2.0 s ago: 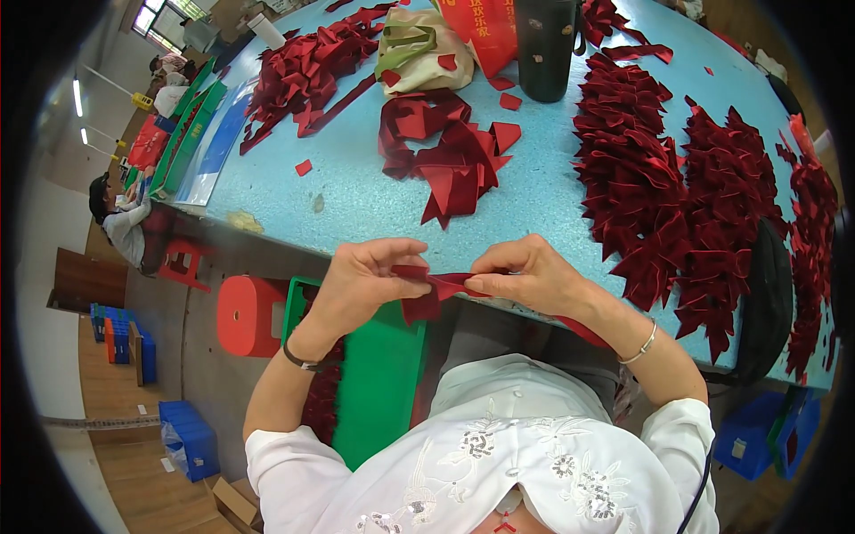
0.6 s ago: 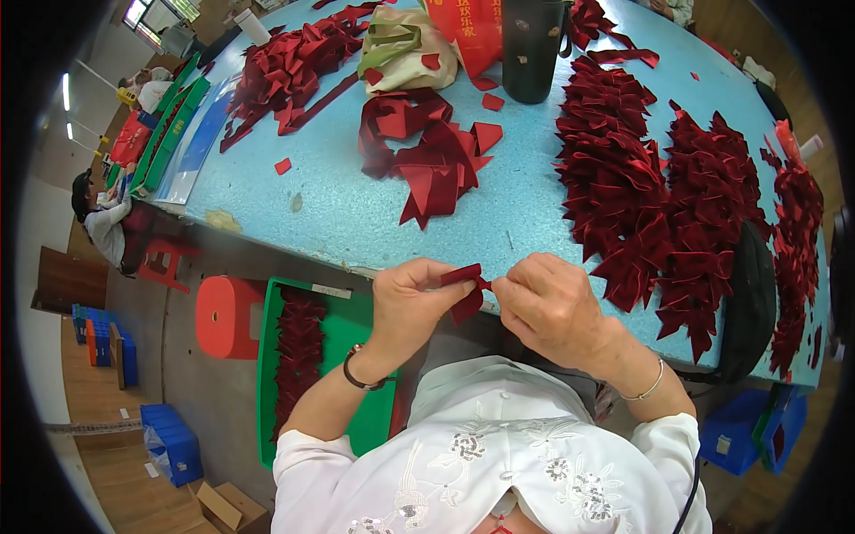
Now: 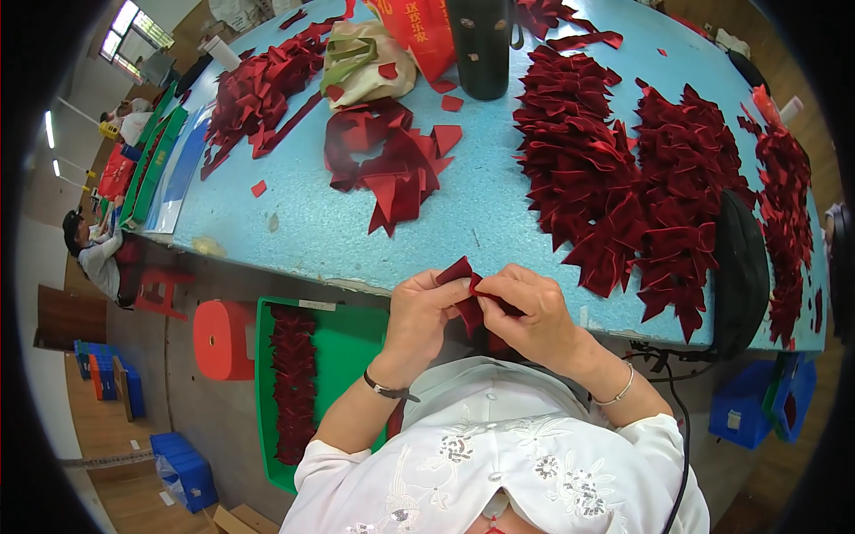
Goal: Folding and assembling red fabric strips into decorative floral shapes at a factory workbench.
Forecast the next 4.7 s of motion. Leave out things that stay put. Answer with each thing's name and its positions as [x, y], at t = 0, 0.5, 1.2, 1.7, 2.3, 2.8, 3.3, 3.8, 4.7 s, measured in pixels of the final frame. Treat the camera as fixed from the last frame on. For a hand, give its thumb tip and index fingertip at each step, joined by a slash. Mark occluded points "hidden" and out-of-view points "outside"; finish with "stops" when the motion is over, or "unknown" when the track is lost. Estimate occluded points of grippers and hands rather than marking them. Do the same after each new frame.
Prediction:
dark red velvet ribbon bow: [472, 290] [479, 292] [480, 285] [493, 262] [522, 264] [516, 291] [479, 323] [441, 376] [484, 311]
left hand: [463, 278]/[467, 273] [464, 282]/[469, 276] [471, 277]/[483, 279] [484, 256]/[490, 253] [498, 241]/[509, 220] [480, 284]/[498, 242] [464, 332]/[462, 283] [413, 387]/[422, 340] [469, 307]/[463, 274]
right hand: [488, 297]/[487, 292] [495, 298]/[490, 290] [496, 305]/[491, 290] [502, 306]/[494, 276] [503, 337]/[510, 269] [483, 349]/[477, 316] [479, 293]/[476, 281] [472, 384]/[465, 372] [497, 325]/[499, 313]

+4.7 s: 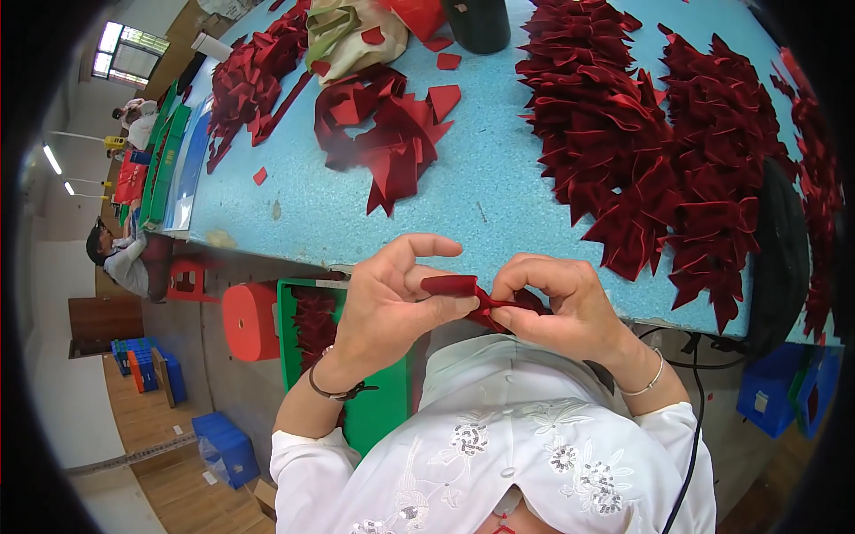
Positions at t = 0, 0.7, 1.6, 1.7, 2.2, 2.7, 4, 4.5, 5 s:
dark red velvet ribbon bow: [484, 303] [494, 303] [489, 298] [487, 300] [486, 305] [480, 302] [485, 305] [473, 257] [449, 247]
left hand: [465, 300]/[459, 261] [480, 307]/[479, 278] [475, 297]/[474, 255] [470, 293]/[468, 251] [475, 293]/[472, 252] [465, 284]/[462, 251] [474, 308]/[456, 227] [460, 259]/[410, 217] [441, 238]/[393, 221]
right hand: [500, 317]/[502, 304] [510, 297]/[509, 292] [505, 304]/[507, 288] [505, 308]/[509, 288] [502, 314]/[505, 306] [501, 309]/[505, 301] [502, 299]/[507, 297] [510, 278]/[513, 265] [465, 296]/[460, 293]

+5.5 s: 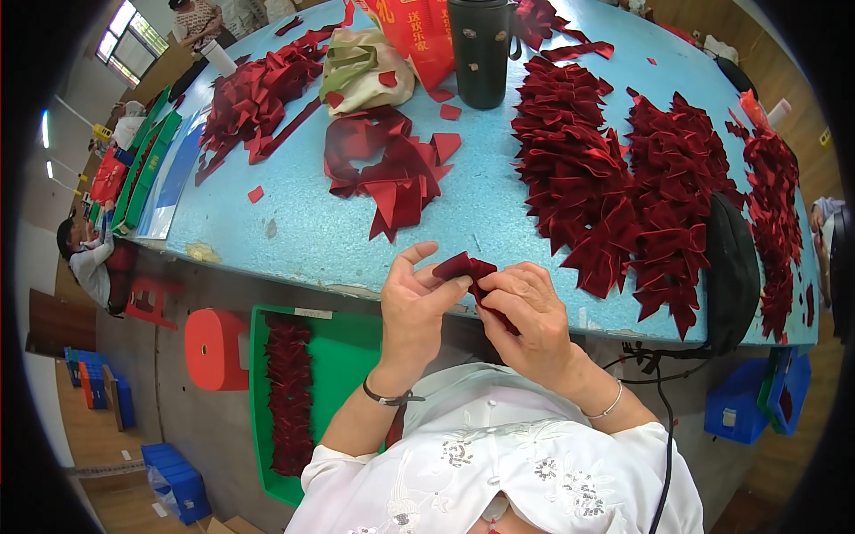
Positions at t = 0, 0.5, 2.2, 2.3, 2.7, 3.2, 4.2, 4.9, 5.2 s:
dark red velvet ribbon bow: [476, 274] [481, 271] [521, 265] [521, 260] [501, 242] [505, 244] [475, 253] [517, 263] [519, 284]
left hand: [463, 276]/[436, 249] [472, 273]/[450, 249] [523, 272]/[521, 260] [525, 273]/[523, 261] [500, 244]/[498, 234] [500, 243]/[506, 238] [475, 250]/[480, 243] [509, 262]/[515, 252] [518, 278]/[523, 269]
right hand: [487, 309]/[491, 302] [489, 309]/[491, 301] [539, 266]/[526, 259] [540, 261]/[526, 255] [548, 266]/[548, 249] [527, 252]/[540, 242] [492, 241]/[498, 239] [533, 265]/[541, 255] [531, 282]/[542, 262]

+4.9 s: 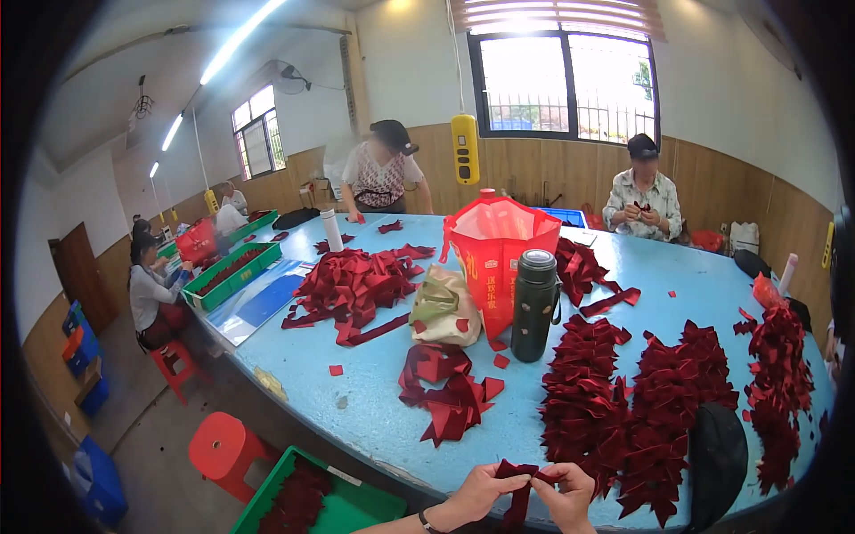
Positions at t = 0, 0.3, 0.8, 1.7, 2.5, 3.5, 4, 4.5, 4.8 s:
dark red velvet ribbon bow: [525, 477] [524, 491] [520, 477] [527, 485] [526, 487] [533, 488] [537, 486] [548, 470] [548, 471]
left hand: [520, 475]/[526, 470] [524, 487]/[530, 482] [514, 476]/[520, 473] [525, 486]/[530, 479] [521, 489]/[523, 484] [524, 484]/[524, 479] [518, 470]/[525, 474] [529, 496]/[530, 486] [532, 509]/[537, 501]
right hand: [536, 478]/[543, 471] [533, 490]/[544, 477] [545, 470]/[543, 473] [536, 487]/[531, 482] [543, 487]/[539, 485] [537, 490]/[537, 484] [544, 486]/[543, 482] [557, 470]/[557, 463] [556, 471]/[557, 464]

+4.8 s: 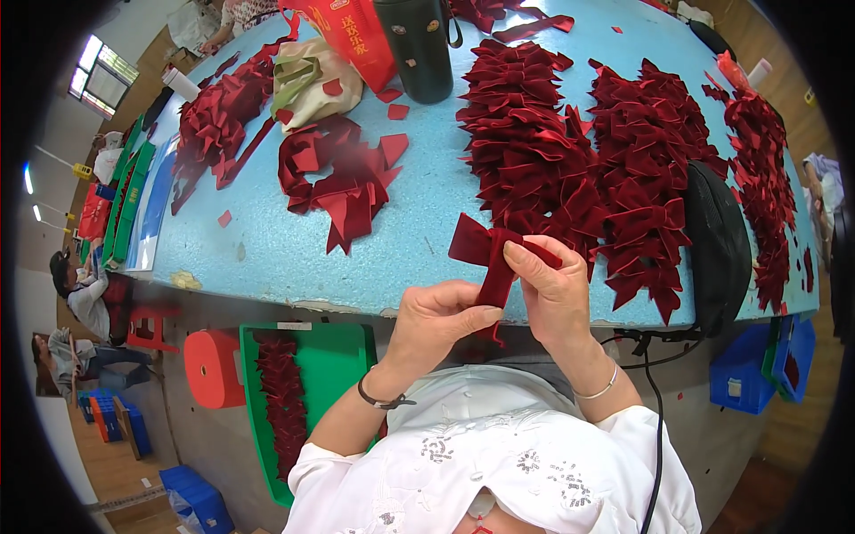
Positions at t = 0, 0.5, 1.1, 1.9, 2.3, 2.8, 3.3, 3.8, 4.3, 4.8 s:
dark red velvet ribbon bow: [500, 252] [486, 263] [486, 272] [492, 278] [492, 276] [494, 284] [483, 264] [477, 261] [484, 264] [492, 265]
left hand: [494, 315]/[498, 300] [467, 323]/[469, 307] [474, 311]/[472, 287] [480, 305]/[480, 278] [478, 301]/[484, 277] [481, 301]/[492, 282] [476, 289]/[489, 264] [471, 279]/[480, 254] [483, 283]/[484, 254] [481, 292]/[490, 262]
right hand: [512, 251]/[510, 238] [495, 264]/[496, 257] [489, 275]/[497, 272] [502, 284]/[499, 274] [504, 291]/[498, 276] [501, 293]/[496, 283] [485, 271]/[486, 259] [479, 262]/[481, 262] [488, 261]/[486, 265] [494, 269]/[500, 269]

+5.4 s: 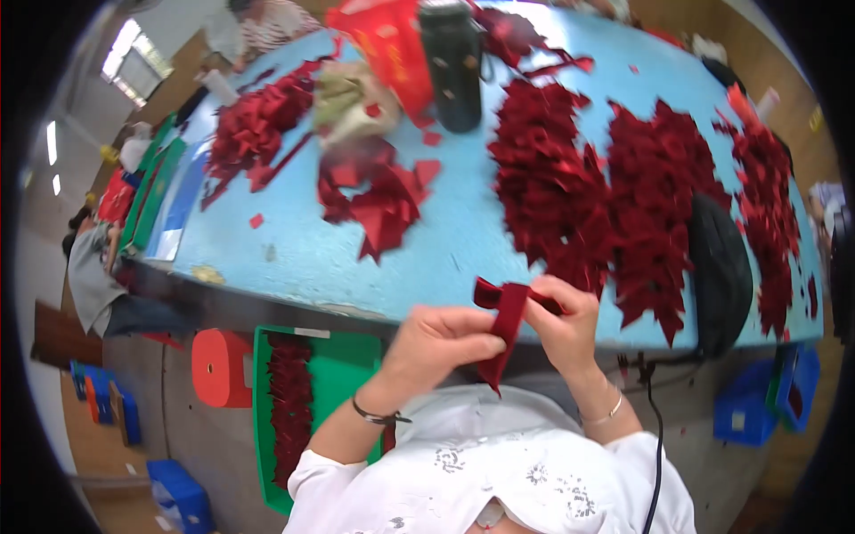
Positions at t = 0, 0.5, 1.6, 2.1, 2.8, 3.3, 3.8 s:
left hand: [494, 346]/[506, 328] [484, 304]/[483, 282] [513, 312]/[484, 272] [508, 313]/[477, 280] [512, 319]/[475, 297] [506, 317]/[469, 300] [500, 322]/[465, 306]
right hand: [521, 298]/[526, 298] [513, 312]/[521, 309] [521, 310]/[529, 305] [528, 313]/[527, 304] [530, 324]/[522, 311] [526, 320]/[526, 307] [517, 327]/[516, 313]

